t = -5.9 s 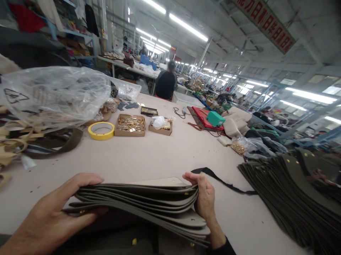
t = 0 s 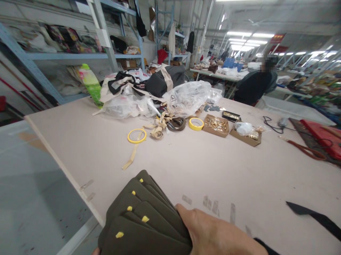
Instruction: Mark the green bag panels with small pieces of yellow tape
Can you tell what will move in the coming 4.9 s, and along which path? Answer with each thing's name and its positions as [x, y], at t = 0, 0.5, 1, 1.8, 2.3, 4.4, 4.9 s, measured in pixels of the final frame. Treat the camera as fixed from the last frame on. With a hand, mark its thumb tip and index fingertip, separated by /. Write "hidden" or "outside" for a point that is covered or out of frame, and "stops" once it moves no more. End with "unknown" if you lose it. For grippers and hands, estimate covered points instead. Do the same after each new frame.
stack of green bag panels: [145, 221] [168, 200] [193, 190] [215, 199] [211, 193] hidden [198, 183]
right hand: outside/[172, 226] [230, 244]/[207, 221] [225, 207]/[208, 181] [216, 204]/[209, 188] [272, 223]/[277, 203] unknown

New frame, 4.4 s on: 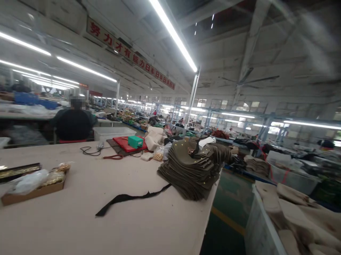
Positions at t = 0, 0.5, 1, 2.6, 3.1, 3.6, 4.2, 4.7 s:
stack of green bag panels: hidden hidden hidden hidden hidden [196, 131] [199, 141] [199, 144]

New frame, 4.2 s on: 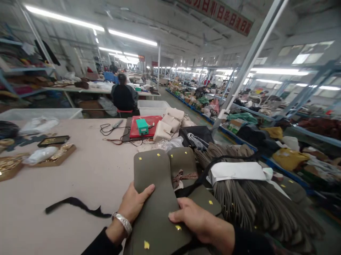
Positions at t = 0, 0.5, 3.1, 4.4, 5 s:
stack of green bag panels: [156, 202] [155, 213] [157, 195] [156, 199] [156, 199]
black fabric strip: [83, 206] [83, 206] [83, 206] [111, 212] [159, 165]
left hand: [154, 185]/[145, 181] [152, 190]/[141, 175] outside/[120, 228] [117, 189]/[128, 195] [155, 170]/[160, 172]
right hand: [172, 222]/[164, 215] [179, 234]/[169, 207] [147, 157]/[147, 160] [144, 155]/[146, 161] [185, 188]/[185, 180]

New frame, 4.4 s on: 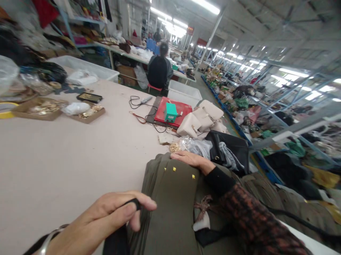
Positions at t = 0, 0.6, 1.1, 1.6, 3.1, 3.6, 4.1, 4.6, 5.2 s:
black fabric strip: [120, 230] [189, 181] [200, 209] [148, 212] [147, 226] [170, 211] [155, 219] [170, 207] [154, 206]
left hand: [135, 210]/[145, 219] [186, 195]/[186, 190] [191, 224]/[188, 206] [182, 198]/[176, 213] [165, 205]/[174, 194] [171, 202]/[178, 199] [172, 208]/[177, 214] [167, 210]/[175, 203] [143, 201]/[140, 212]
right hand: [171, 156]/[170, 161] [220, 243]/[218, 222] [192, 198]/[184, 196] [164, 211]/[158, 184] [177, 208]/[174, 207] [184, 212]/[178, 196] [179, 206]/[177, 206] [187, 211]/[176, 201] [194, 216]/[205, 225]

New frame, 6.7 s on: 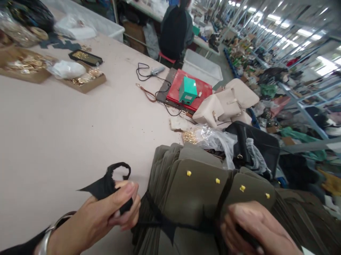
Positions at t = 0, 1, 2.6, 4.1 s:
black fabric strip: [166, 225] [163, 240] [176, 219] [205, 229]
left hand: [135, 182]/[124, 209] [124, 184]/[107, 217] outside unknown
right hand: [229, 199]/[245, 230] [245, 211]/[260, 248] outside [212, 223]/[199, 216]

